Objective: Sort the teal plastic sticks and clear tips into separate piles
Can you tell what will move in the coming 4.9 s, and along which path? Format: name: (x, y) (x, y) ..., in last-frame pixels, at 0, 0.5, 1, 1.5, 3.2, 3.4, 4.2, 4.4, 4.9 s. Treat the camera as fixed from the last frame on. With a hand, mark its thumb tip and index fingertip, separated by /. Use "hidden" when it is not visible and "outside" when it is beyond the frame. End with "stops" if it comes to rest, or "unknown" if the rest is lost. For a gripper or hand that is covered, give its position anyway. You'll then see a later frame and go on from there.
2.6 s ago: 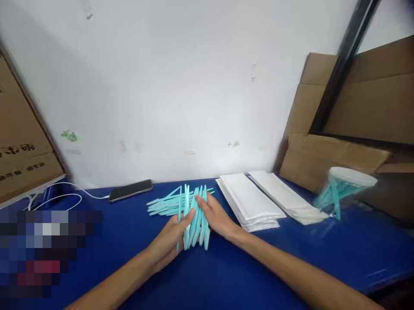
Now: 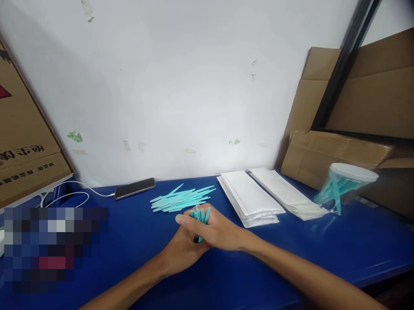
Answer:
bundle of teal plastic sticks: (201, 224) (205, 220) (205, 220) (196, 227) (173, 211) (169, 208) (157, 199) (176, 209) (194, 235)
white bubble mailer: (250, 193) (250, 193) (250, 193) (250, 193) (236, 140) (220, 221) (200, 242) (198, 257) (221, 282)
left hand: (218, 242)/(213, 237) (213, 243)/(208, 250) (212, 234)/(204, 245) (207, 230)/(206, 224) (188, 194)/(191, 204) unknown
right hand: (179, 221)/(203, 236) (187, 206)/(212, 225) (196, 192)/(212, 219) (179, 213)/(188, 238) (245, 144)/(237, 136) (226, 203)/(216, 209) (222, 192)/(204, 194) (201, 193)/(197, 182) (184, 212)/(191, 235)

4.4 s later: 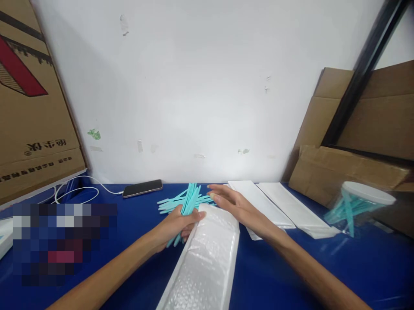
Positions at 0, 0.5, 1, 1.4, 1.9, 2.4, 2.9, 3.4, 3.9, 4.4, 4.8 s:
bundle of teal plastic sticks: (186, 213) (204, 240) (211, 229) (222, 212) (234, 205) (239, 198) (241, 199) (243, 197) (244, 200) (243, 203) (238, 211)
white bubble mailer: (204, 265) (227, 294) (223, 289) (217, 284) (204, 267) (201, 264) (195, 262) (197, 261) (194, 264) (201, 267) (203, 272)
left hand: (207, 212)/(194, 223) (229, 257)/(214, 256) (220, 263)/(221, 249) (218, 258)/(219, 236) (209, 216)/(213, 209) (213, 234)/(216, 208) (212, 225)/(214, 206) (213, 220)/(200, 191) (215, 219)/(207, 213) (215, 221)/(208, 213) (220, 227)/(212, 221)
right hand: (213, 198)/(208, 188) (196, 216)/(201, 241) (208, 201)/(208, 224) (224, 185)/(222, 206) (237, 178)/(236, 197) (242, 174)/(239, 193) (242, 175)/(239, 197) (243, 174)/(242, 196) (243, 176)/(241, 198) (242, 178)/(241, 199) (230, 188)/(233, 213)

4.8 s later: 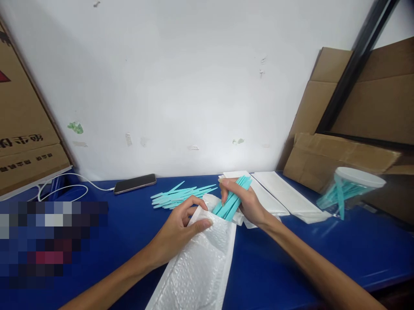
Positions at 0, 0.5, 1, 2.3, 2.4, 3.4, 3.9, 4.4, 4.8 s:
bundle of teal plastic sticks: (231, 202) (219, 202) (203, 178) hidden hidden hidden hidden hidden hidden
white bubble mailer: (197, 263) (193, 257) (183, 246) (195, 254) (195, 253) (204, 225) hidden (284, 184) (268, 192)
left hand: (212, 220)/(205, 214) (208, 211)/(201, 205) (190, 189)/(180, 184) (193, 200)/(184, 188) (193, 200)/(185, 191) (193, 198)/(190, 194) (189, 196)/(196, 194) (182, 196)/(186, 199) (183, 203)/(187, 208)
right hand: (222, 179)/(226, 204) (209, 188)/(199, 190) (222, 173)/(211, 166) (212, 191)/(200, 186) (214, 194)/(200, 189) (219, 205)/(199, 195) (241, 156)/(232, 162) (238, 153)/(238, 152) (235, 169)/(234, 166)

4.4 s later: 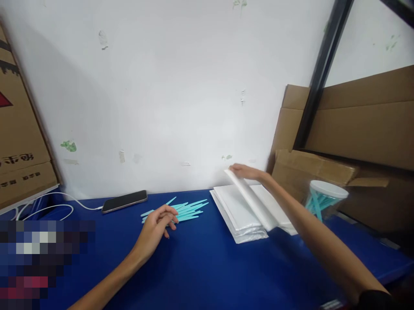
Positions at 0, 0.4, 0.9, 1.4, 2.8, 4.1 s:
white bubble mailer: (252, 201) (251, 207) (240, 203) stops
left hand: (175, 213)/(178, 216) (176, 220)/(179, 225) (172, 222)/(175, 216) (177, 222)/(176, 213) (180, 214)/(181, 221) (173, 211)/(169, 230)
right hand: (228, 170)/(227, 168) (226, 184)/(225, 181) (228, 176)/(227, 174) (227, 186)/(217, 181) (204, 215)/(205, 185) (189, 244)/(183, 214)

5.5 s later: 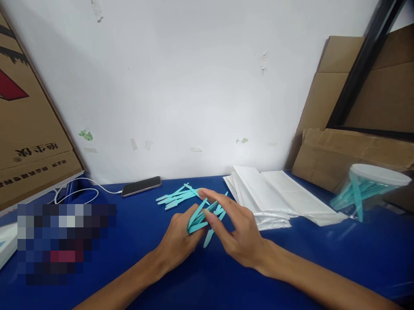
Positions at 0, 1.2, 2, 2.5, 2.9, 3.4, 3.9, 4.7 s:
bundle of teal plastic sticks: (197, 219) (193, 210) (195, 213) (202, 219) (197, 212) (193, 212) (195, 220) (193, 218)
left hand: (203, 222)/(202, 227) (205, 212)/(195, 226) (205, 213)/(199, 226) (210, 218)/(203, 237) (206, 211)/(200, 231) (205, 209)/(199, 225) (209, 212)/(208, 230) (203, 203)/(204, 235)
right hand: (210, 216)/(201, 191) (210, 216)/(203, 186) (201, 230)/(201, 190) (205, 209)/(208, 182) (210, 209)/(209, 180) (202, 217)/(201, 191) (205, 203)/(213, 218) (208, 201)/(208, 214)

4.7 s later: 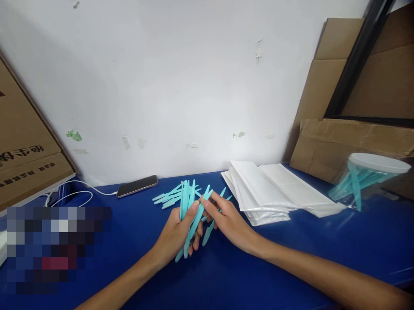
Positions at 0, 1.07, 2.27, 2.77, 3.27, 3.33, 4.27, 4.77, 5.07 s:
bundle of teal plastic sticks: (190, 217) (193, 215) (206, 217) (205, 218) (221, 211) (220, 212) (218, 221) (224, 215) (229, 203)
small bunch of teal plastic sticks: (209, 229) (209, 229) (209, 229) (209, 229) (209, 229) (209, 229) (209, 229) (207, 230) (205, 222)
left hand: (200, 201)/(202, 234) (190, 200)/(197, 211) (206, 207)/(206, 233) (203, 205)/(206, 226) (194, 200)/(194, 213) (197, 203)/(195, 216) (207, 215)/(203, 224) (213, 227)/(207, 229) (208, 228)/(203, 233)
right hand: (205, 199)/(205, 211) (216, 190)/(209, 198) (205, 198)/(209, 212) (205, 197)/(205, 205) (223, 184)/(220, 198) (223, 185)/(220, 199) (217, 192)/(214, 208) (228, 187)/(222, 202) (235, 180)/(231, 191)

